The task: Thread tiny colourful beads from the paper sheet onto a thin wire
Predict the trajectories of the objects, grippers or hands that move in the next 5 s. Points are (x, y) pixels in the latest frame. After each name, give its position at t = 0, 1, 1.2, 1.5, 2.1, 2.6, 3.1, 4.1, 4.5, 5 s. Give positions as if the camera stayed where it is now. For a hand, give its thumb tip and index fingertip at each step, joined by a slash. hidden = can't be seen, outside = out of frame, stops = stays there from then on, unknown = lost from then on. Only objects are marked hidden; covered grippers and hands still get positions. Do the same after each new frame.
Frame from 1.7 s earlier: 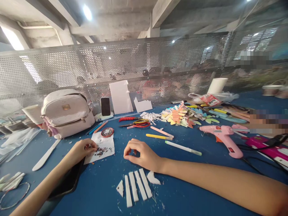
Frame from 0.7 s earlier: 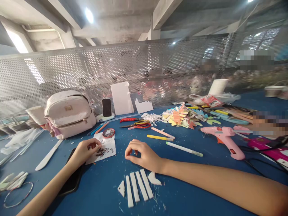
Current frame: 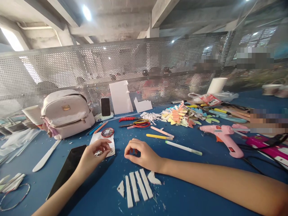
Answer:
thin wire: (124, 157) (126, 159) (126, 159) (126, 158) (126, 158) (125, 160) (125, 162) (124, 165) (125, 164) (124, 163)
left hand: (110, 149)/(111, 144) (123, 159)/(119, 154) (123, 159)/(120, 154) (123, 159)/(120, 155) (123, 159)/(120, 155) (123, 159)/(120, 155) (120, 162)/(121, 161) (122, 163)/(119, 168) (124, 164)/(122, 168) (122, 160)/(120, 165)
right hand: (126, 156)/(128, 158) (129, 157)/(133, 159) (129, 157)/(133, 159) (129, 157)/(133, 159) (130, 156)/(132, 158) (129, 159)/(132, 160) (128, 161)/(130, 163) (126, 164)/(126, 165) (128, 162)/(127, 163) (128, 151)/(127, 148)

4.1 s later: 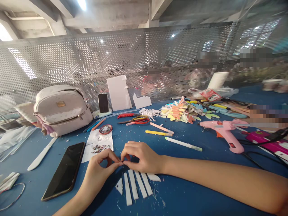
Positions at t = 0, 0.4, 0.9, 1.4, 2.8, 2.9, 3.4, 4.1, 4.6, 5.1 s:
thin wire: (123, 163) (124, 162) (123, 160) (122, 159) (123, 157) (124, 157) (125, 158) (125, 161) stops
left hand: (121, 161)/(117, 166) (122, 161)/(121, 166) (120, 158)/(119, 162) (120, 158)/(118, 162) (120, 159)/(118, 154) (119, 159)/(117, 153) (119, 159)/(116, 153) stops
right hand: (125, 161)/(124, 163) (127, 159)/(126, 161) (127, 148)/(126, 145) (123, 158)/(123, 158) (126, 155)/(128, 156) (128, 155)/(129, 156) (129, 156)/(131, 158) (129, 158)/(132, 160) stops

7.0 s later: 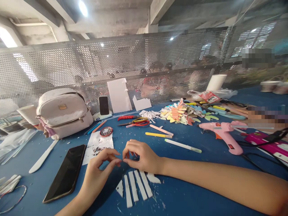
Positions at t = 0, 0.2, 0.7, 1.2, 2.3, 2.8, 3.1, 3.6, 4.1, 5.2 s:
thin wire: (123, 160) (125, 153) (123, 161) (123, 160) (123, 161) (123, 160) (123, 158) stops
tiny bead: hidden hidden hidden hidden hidden (101, 146) (115, 153) (119, 158) stops
left hand: (119, 159)/(118, 156) (117, 158)/(119, 159) (120, 159)/(122, 160) (89, 139)/(90, 139) (91, 143)/(93, 144) (100, 146)/(101, 146) (114, 153)/(114, 151) (118, 157)/(118, 155) stops
right hand: (125, 160)/(126, 161) (127, 148)/(128, 150) (122, 163)/(123, 160) (123, 158)/(126, 160) (123, 159)/(126, 160) (123, 159)/(126, 160) (124, 157)/(126, 157) (127, 157)/(129, 158) stops

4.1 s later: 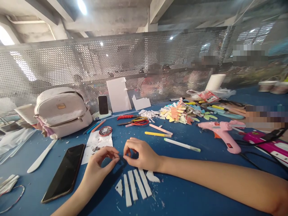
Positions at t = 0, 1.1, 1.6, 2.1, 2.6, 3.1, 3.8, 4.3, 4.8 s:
right hand: (126, 157)/(128, 157) (126, 156)/(128, 157) (126, 156)/(128, 157) (126, 158)/(127, 158) (127, 157)/(129, 158) (127, 156)/(129, 157) (127, 157)/(129, 159) (126, 160)/(127, 160) (123, 162)/(124, 161)

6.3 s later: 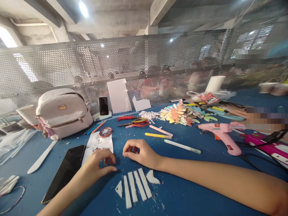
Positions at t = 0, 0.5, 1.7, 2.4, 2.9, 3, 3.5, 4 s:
thin wire: (122, 155) (123, 154) (123, 155) (124, 160) (123, 161) (123, 161) (124, 158) (124, 159)
left hand: (117, 164)/(116, 162) (114, 165)/(113, 169) (116, 164)/(115, 168) (120, 161)/(119, 156) stops
right hand: (123, 154)/(125, 157) (126, 153)/(126, 155) (126, 155)/(127, 156) (127, 158)/(129, 160) (127, 160)/(129, 163) (127, 160)/(129, 163) (125, 153)/(129, 155) (125, 154)/(129, 156)

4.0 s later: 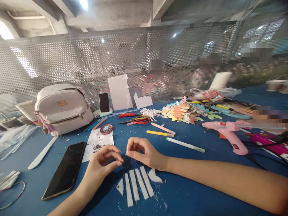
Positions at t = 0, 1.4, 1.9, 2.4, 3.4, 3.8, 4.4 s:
thin wire: (125, 157) (123, 163) (123, 158) (125, 162) (123, 158) (124, 153) (124, 153)
left hand: (122, 160)/(119, 152) (122, 161)/(120, 161) (120, 159)/(118, 159) (123, 164)/(122, 168) (106, 145)/(106, 143) (101, 145)/(103, 146) (103, 147)/(106, 148)
right hand: (126, 152)/(130, 155) (123, 165)/(124, 162) (124, 154)/(127, 155) (125, 151)/(124, 151) (124, 155)/(125, 158) (125, 150)/(127, 154) (125, 151)/(126, 154)

